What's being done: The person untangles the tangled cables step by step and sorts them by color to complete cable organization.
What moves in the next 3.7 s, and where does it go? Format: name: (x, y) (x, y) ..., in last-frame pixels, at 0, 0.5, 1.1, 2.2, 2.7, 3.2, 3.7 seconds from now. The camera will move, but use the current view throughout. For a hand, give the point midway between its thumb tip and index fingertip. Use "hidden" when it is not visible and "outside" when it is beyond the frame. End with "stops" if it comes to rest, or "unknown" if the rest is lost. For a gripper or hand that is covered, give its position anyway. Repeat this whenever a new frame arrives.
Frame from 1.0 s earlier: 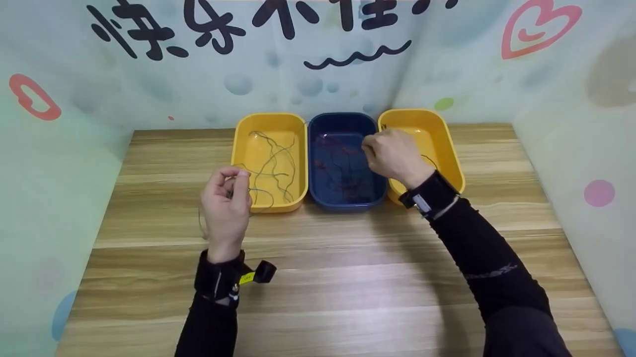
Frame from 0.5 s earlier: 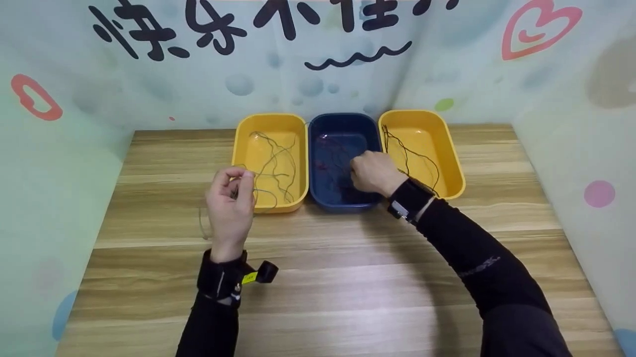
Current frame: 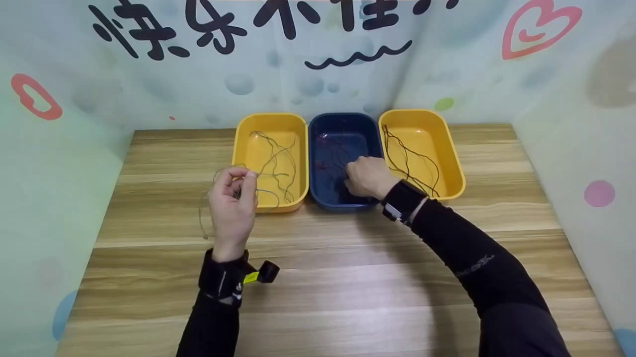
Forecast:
thin green cable: (232, 174) (234, 170) (239, 162) (232, 167) (231, 169) (228, 169) (223, 172)
left hand: (253, 168) (257, 169) (260, 151) (275, 156) (278, 166) (279, 155) (272, 154)
right hand: (351, 173) (350, 172) (386, 169) (413, 224) (416, 227) (420, 222) (427, 215)

